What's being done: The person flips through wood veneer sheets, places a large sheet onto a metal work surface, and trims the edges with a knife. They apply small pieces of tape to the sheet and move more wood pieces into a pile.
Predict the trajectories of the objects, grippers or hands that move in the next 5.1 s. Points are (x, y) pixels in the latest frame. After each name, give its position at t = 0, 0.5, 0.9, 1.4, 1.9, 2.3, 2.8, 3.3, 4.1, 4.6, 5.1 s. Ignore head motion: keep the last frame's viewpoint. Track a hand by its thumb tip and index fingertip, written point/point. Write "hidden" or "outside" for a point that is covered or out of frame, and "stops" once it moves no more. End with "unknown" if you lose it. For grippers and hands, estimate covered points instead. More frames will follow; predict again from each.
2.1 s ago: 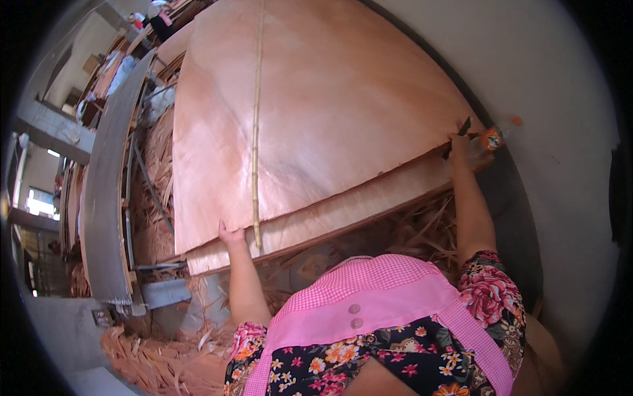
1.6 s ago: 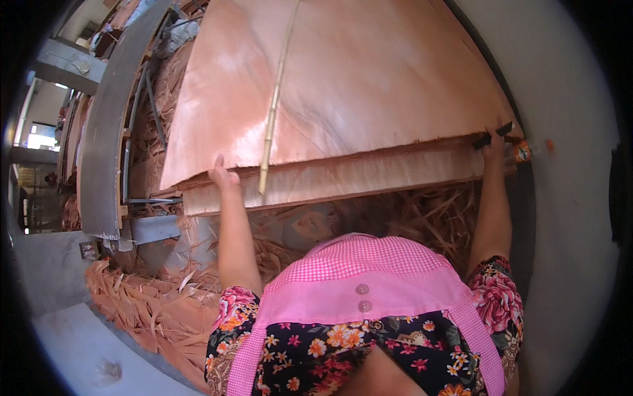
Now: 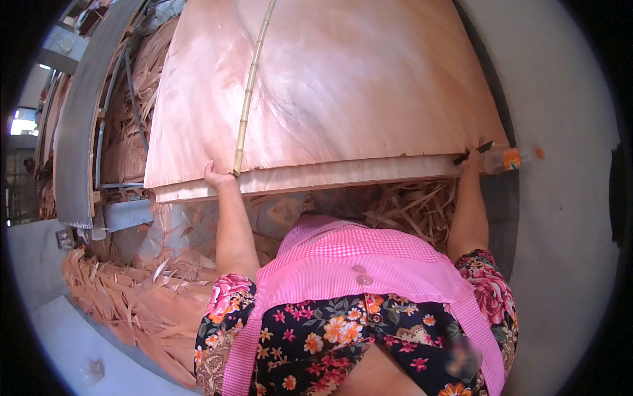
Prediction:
large smooth veneer sheet with dark streak: (321, 79) (346, 52) (350, 54) (352, 63) (338, 69) (324, 82) (289, 36) (315, 46) (316, 95) (332, 78) (328, 63)
small black knife: (474, 153) (524, 156) (542, 139) (503, 212) (488, 152) (477, 145) (538, 81) (537, 133) (459, 155) (481, 193) (418, 172)
plastic bottle with orange label: (508, 159) (508, 159) (519, 139) (483, 203) hidden hidden hidden hidden hidden hidden hidden
left hand: (210, 160)/(213, 153) (227, 164)/(231, 160) (251, 158)/(252, 158) (265, 155)/(265, 154) (225, 168)/(230, 161) (190, 168)/(195, 162) (134, 126)/(132, 122) (137, 141)/(136, 134) (188, 201)/(193, 195) (206, 185)/(205, 182) (196, 197)/(201, 190)
right hand: (469, 143)/(476, 140) (517, 151)/(520, 158) (533, 136)/(532, 145) (501, 204)/(496, 211) (483, 146)/(480, 147) (484, 132)/(483, 131) (522, 56)/(522, 57) (536, 120)/(534, 114) (446, 150)/(451, 154) (476, 176)/(468, 174) (470, 197)/(472, 188)

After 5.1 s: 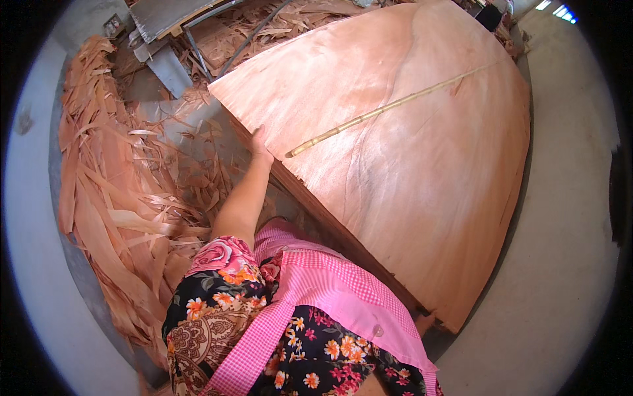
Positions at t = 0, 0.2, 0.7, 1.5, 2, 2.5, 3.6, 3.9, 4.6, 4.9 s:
large smooth veneer sheet with dark streak: (405, 148) (403, 132) (326, 56) (292, 37) (445, 45) stops
long bamboo stick: (386, 108) (386, 108) (386, 108) (385, 91) (408, 60) outside outside outside stops
small black knife: (416, 264) (407, 239) (373, 161) (357, 142) (365, 121) (228, 9) outside outside (129, 0) outside
left hand: (263, 124)/(268, 124) (258, 121)/(255, 123) (256, 84)/(257, 76) (242, 71)/(243, 59) (164, 107)/(166, 101) (120, 63)/(122, 61) (95, 51)/(95, 53) (90, 65)/(89, 68) (103, 24)/(104, 24) (110, 16)/(111, 16)
right hand: (426, 307)/(431, 302) (436, 304)/(441, 299) (367, 146)/(373, 150) (344, 134)/(354, 136) (344, 113)/(348, 119) (222, 13)/(220, 17) outside stops

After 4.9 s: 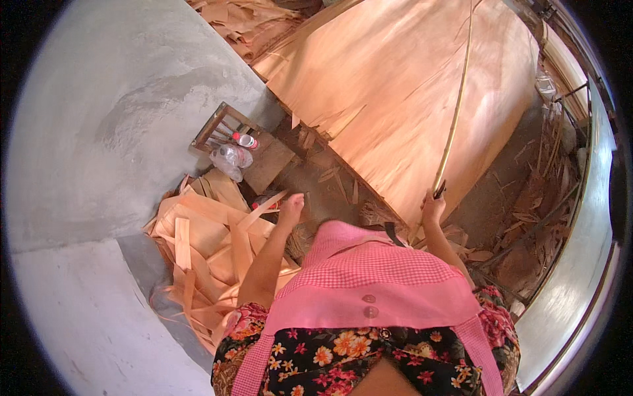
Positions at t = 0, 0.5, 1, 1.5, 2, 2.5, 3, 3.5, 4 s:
long bamboo stick: (462, 94) (399, 74) (378, 56) (338, 159) (318, 139) (371, 185) (388, 193) (453, 287) (499, 367)
small black knife: (439, 190) (371, 149) (342, 87) (420, 161) (398, 191) (395, 146) (421, 157) (503, 267) (535, 355)
large veneer sheet with split end: (405, 94) (376, 81) (379, 55) (420, 85) (422, 99) (439, 104) (460, 98) (535, 179) (555, 274)
left hand: (303, 202)/(302, 195) (277, 96)/(271, 104) (320, 92)/(320, 90) (341, 167)/(331, 166) (320, 143)/(317, 132) (379, 167)/(385, 148) (425, 134)/(424, 138) (518, 247)/(520, 215) (471, 285)/(480, 273)
right hand: (428, 193)/(428, 199) (364, 148)/(363, 152) (333, 87)/(341, 92) (412, 155)/(412, 158) (394, 191)/(394, 194) (388, 147)/(394, 151) (407, 150)/(407, 153) (499, 257)/(493, 262) (535, 350)/(527, 358)

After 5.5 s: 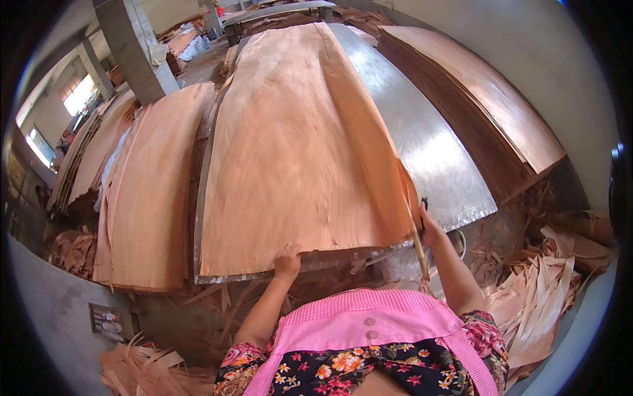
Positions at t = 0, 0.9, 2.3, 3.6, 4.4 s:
long bamboo stick: (419, 252) (399, 278) (379, 228) (421, 280) (417, 274)
small black knife: (424, 207) hidden hidden (419, 239) (416, 234)
large veneer sheet with split end: (302, 148) (298, 146) (326, 124) (308, 158) (322, 170)
left hand: (298, 254)/(299, 246) (291, 257)/(293, 246) (234, 165)/(237, 152) (233, 259)/(210, 261) (294, 226)/(292, 225)
right hand: (423, 204)/(406, 215) (399, 220)/(396, 222) (383, 237)/(380, 242) (413, 244)/(412, 240) (406, 239)/(406, 243)

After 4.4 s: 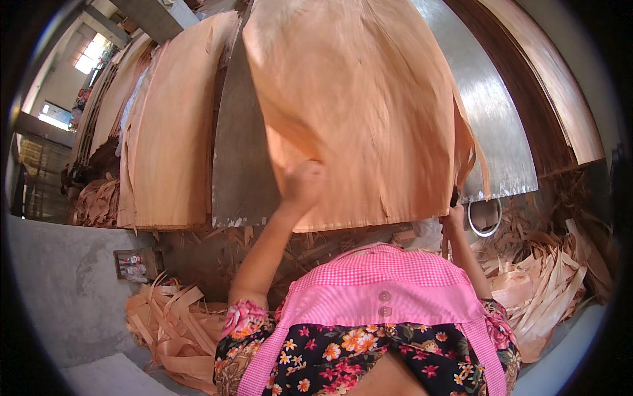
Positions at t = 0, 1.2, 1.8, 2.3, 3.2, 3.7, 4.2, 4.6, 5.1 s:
long bamboo stick: (445, 243) (446, 203) (504, 117) (522, 76) (530, 99) (458, 58) (486, 76) stops
small black knife: (454, 198) (422, 201) (482, 222) (515, 235) (527, 261) (473, 157) (530, 162) (530, 180) (527, 180)
large veneer sheet with split end: (361, 109) (347, 62) (357, 75) (363, 72) (368, 70) (367, 80) (406, 63) (407, 80) (401, 76)
left hand: (323, 174)/(321, 172) (178, 46)/(158, 31) (253, 150)/(255, 144) (258, 159)/(261, 151) (289, 184)/(271, 159) (255, 194)/(262, 187) (305, 175)/(307, 170) (315, 199)/(316, 194) (310, 190)/(311, 185)
right hand: (442, 201)/(442, 205) (410, 197)/(409, 199) (484, 180)/(486, 178) (512, 235)/(518, 230) (524, 259)/(533, 250) (467, 157)/(467, 152) (521, 160)/(531, 162) (523, 184)/(528, 190) (524, 186)/(526, 186)

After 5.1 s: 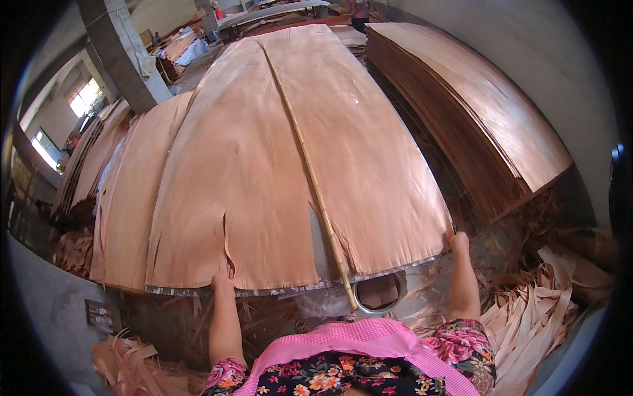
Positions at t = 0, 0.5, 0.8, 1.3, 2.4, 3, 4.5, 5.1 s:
small black knife: (454, 229) (463, 229) (468, 223) (345, 275) (289, 290) (306, 289) (377, 316) (390, 280)
large veneer sheet with split end: (292, 158) (299, 164) (292, 166) (234, 221) stops
strip of white tape: hidden hidden hidden hidden hidden hidden (363, 311) (406, 274)
left hand: (217, 270)/(220, 265) (231, 278)/(235, 274) (225, 278)/(229, 275) (166, 278)/(172, 275) (239, 276)/(242, 266) (245, 305)/(249, 297) (361, 311)/(361, 311) (373, 281)/(370, 282)
right hand: (450, 236)/(454, 235) (455, 236)/(461, 236) (460, 230)/(470, 225) (338, 283)/(346, 266) (278, 291)/(279, 286) (294, 283)/(294, 287) (368, 319)/(366, 307) (378, 284)/(377, 277)

